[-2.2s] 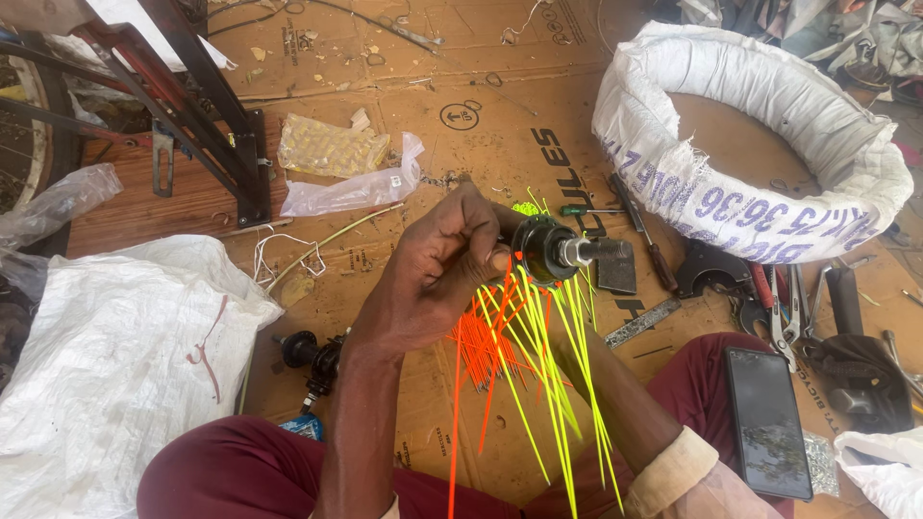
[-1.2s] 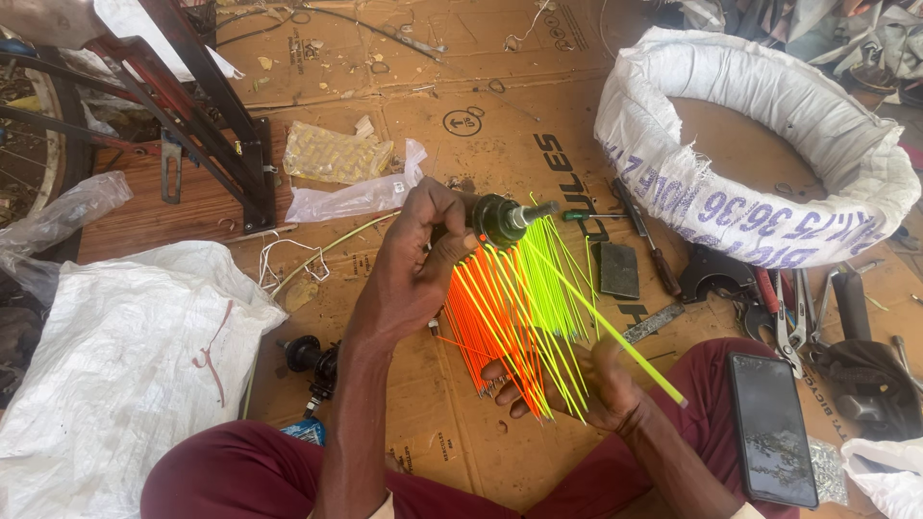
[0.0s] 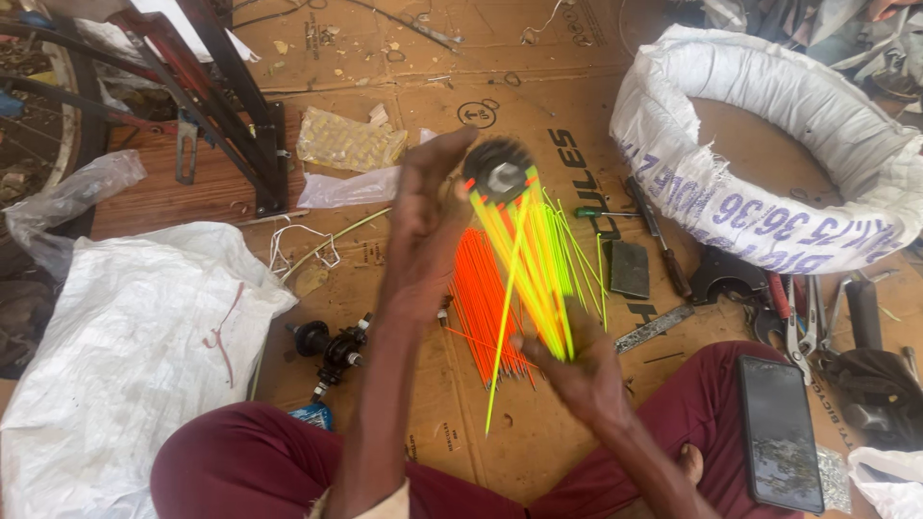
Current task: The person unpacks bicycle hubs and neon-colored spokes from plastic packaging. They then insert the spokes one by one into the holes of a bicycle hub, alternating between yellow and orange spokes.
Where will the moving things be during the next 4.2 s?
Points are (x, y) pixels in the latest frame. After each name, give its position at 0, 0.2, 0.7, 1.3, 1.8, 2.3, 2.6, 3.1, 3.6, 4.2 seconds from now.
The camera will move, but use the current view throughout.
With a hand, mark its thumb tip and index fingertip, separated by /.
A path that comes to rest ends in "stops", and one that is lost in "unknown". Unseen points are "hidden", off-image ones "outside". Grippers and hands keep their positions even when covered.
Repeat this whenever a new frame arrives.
black bicycle hub with orange and yellow spokes: (502, 185) (511, 127) (637, 277) (527, 320) (443, 263) (452, 271) (451, 271) (463, 268) (461, 244) (472, 229)
small bunch of neon yellow spokes: hidden hidden hidden hidden hidden hidden hidden (566, 301) (670, 247) (606, 329)
left hand: (468, 197)/(457, 155) (581, 231)/(506, 143) (651, 313)/(626, 198) (541, 232)/(550, 233) (403, 184)/(419, 179) (413, 193)/(439, 173) (401, 185)/(421, 181) (407, 184)/(426, 186) (382, 172)/(406, 177) (382, 159)/(408, 162)
right hand: (513, 337)/(528, 299) (530, 317)/(534, 291) (557, 276)/(567, 238) (525, 170)/(524, 100) (528, 367)/(526, 363) (506, 307)/(490, 284) (547, 270)/(567, 247) (556, 270)/(560, 270) (640, 273)/(645, 260) (591, 325)/(596, 306)

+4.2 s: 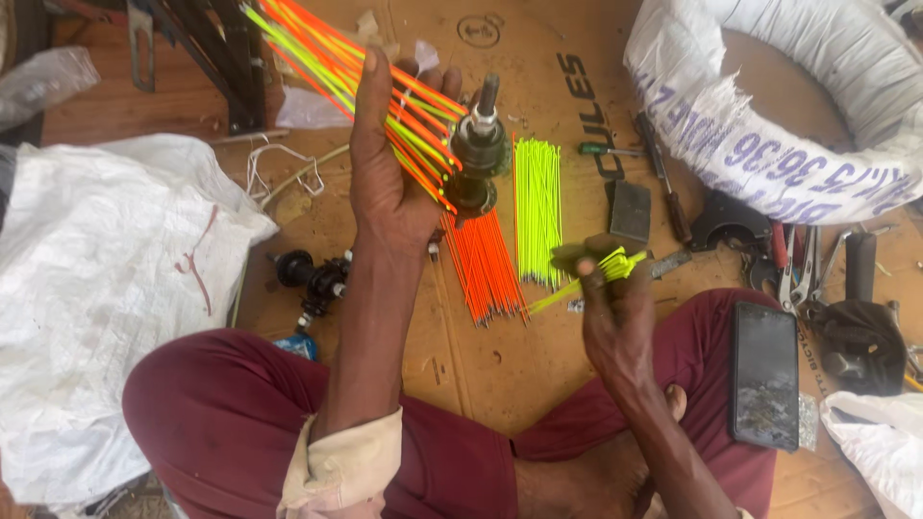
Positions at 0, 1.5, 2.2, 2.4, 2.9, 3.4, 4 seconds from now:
black bicycle hub with orange and yellow spokes: (470, 156) (478, 185) (478, 176) (480, 175) (480, 178) (478, 180) (473, 181)
small bunch of neon yellow spokes: (603, 271) (787, 118) (736, 138) (737, 142) (737, 141) (728, 150) (729, 155)
left hand: (371, 66)/(400, 74) (389, 57)/(420, 69) (379, 55)/(406, 68) (381, 56)/(405, 76) (382, 59)/(406, 75) (381, 62)/(408, 76) (376, 66)/(401, 77)
right hand: (588, 267)/(595, 248) (706, 133)/(691, 117) (655, 163)/(672, 132) (656, 172)/(677, 138) (659, 164)/(667, 142) (645, 176)/(666, 145) (657, 175)/(670, 156)

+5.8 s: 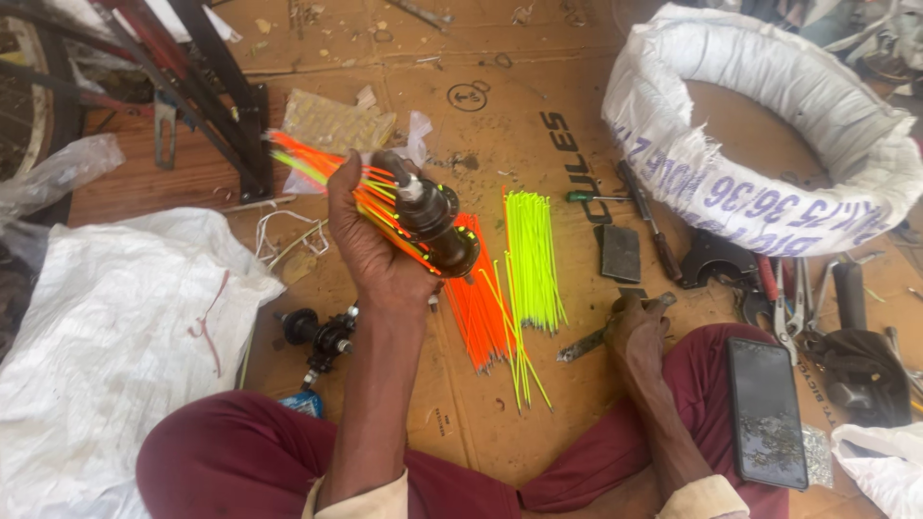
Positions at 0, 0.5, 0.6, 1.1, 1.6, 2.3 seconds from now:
black bicycle hub with orange and yellow spokes: (431, 222) (463, 228) (462, 233) (467, 243) (472, 248) (474, 247)
flat worn metal strip: (614, 329) (629, 340) (624, 339) (525, 275) hidden (499, 288)
left hand: (349, 157)/(378, 161) (350, 144)/(375, 156) (353, 139)/(377, 155) (375, 137)/(391, 157) (393, 133)/(412, 159) (393, 143)/(411, 173)
right hand: (612, 314)/(623, 299) (634, 322)/(671, 303) (631, 314)/(647, 298) (544, 298)/(536, 265) (522, 285)/(514, 275) (475, 303)/(494, 290)

